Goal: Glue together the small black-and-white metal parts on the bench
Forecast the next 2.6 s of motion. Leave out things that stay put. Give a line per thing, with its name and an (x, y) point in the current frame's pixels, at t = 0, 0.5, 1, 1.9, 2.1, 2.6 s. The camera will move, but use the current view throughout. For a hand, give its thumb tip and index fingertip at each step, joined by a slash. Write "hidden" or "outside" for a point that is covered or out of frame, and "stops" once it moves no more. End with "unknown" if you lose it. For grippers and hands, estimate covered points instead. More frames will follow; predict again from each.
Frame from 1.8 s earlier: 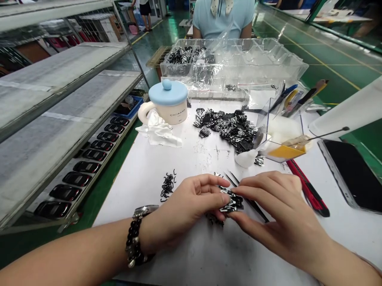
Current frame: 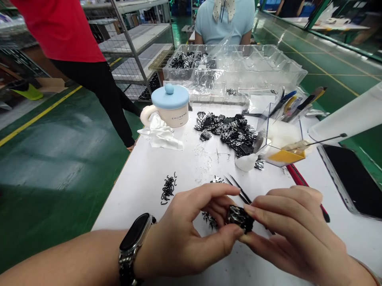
black-and-white metal ornament: (240, 218) (237, 225) (237, 230) (240, 204) (240, 206) (236, 206)
left hand: (243, 232)/(240, 191) (229, 236)/(250, 219) (231, 236)/(255, 223) (237, 199)/(224, 191) (242, 211)/(224, 193) (239, 218)/(219, 191)
right hand: (248, 222)/(251, 213) (254, 234)/(248, 221) (259, 242)/(249, 235) (252, 206)/(231, 195) (248, 212)/(229, 194) (254, 211)/(242, 193)

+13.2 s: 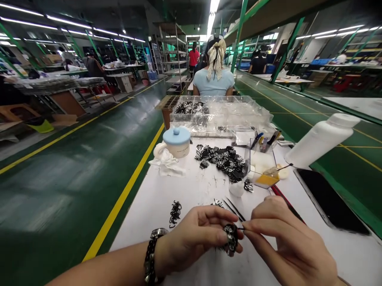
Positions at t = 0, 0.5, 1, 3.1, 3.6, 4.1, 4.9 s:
black-and-white metal ornament: (230, 238) (233, 240) (233, 240) hidden (236, 256) (236, 254) (235, 248)
right hand: (253, 230)/(248, 232) (249, 232)/(243, 234) (249, 235)/(240, 233) unknown

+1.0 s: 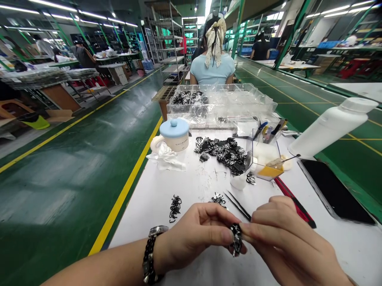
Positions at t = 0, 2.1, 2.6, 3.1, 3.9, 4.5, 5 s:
black-and-white metal ornament: (236, 239) hidden (240, 257) (239, 254) (238, 248) (239, 254) (239, 255)

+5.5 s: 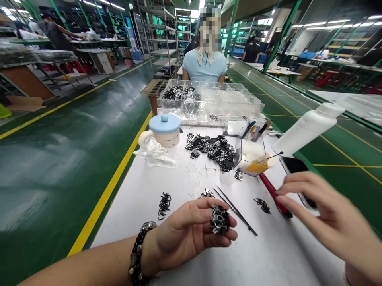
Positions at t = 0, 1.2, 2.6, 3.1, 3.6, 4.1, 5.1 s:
black-and-white metal ornament: (220, 220) (215, 212) (220, 205) stops
thin black metal strip: hidden (255, 201) (243, 190) hidden hidden hidden hidden
left hand: (214, 213)/(226, 209) (211, 209)/(219, 201) (218, 202)/(220, 195) (219, 204)/(225, 196) stops

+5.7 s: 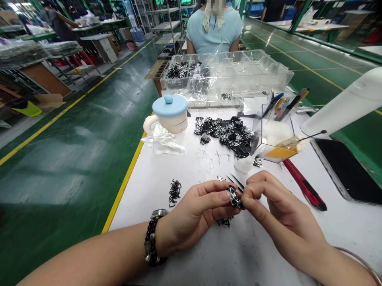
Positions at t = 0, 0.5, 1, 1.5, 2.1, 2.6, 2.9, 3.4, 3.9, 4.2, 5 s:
black-and-white metal ornament: (235, 198) (235, 199) (235, 199) (235, 198) (233, 197) (233, 195) (237, 199) (233, 209) (231, 214) (229, 217) (229, 208)
left hand: (234, 194)/(239, 188) (233, 196)/(239, 190) (233, 196)/(238, 190) (234, 196)/(238, 189) (232, 193)/(237, 188) (228, 190)/(240, 188) (228, 194)/(237, 188) (227, 214)/(241, 203) (224, 214)/(239, 208) (222, 216)/(236, 213) (223, 212)/(235, 210)
right hand: (247, 200)/(245, 206) (247, 201)/(246, 207) (245, 199)/(246, 208) (246, 196)/(245, 209) (247, 204)/(244, 204) (242, 206)/(239, 181) (240, 206)/(237, 191) (235, 210)/(232, 203) (233, 216)/(232, 213) (230, 214)/(229, 213) (232, 220)/(224, 203)

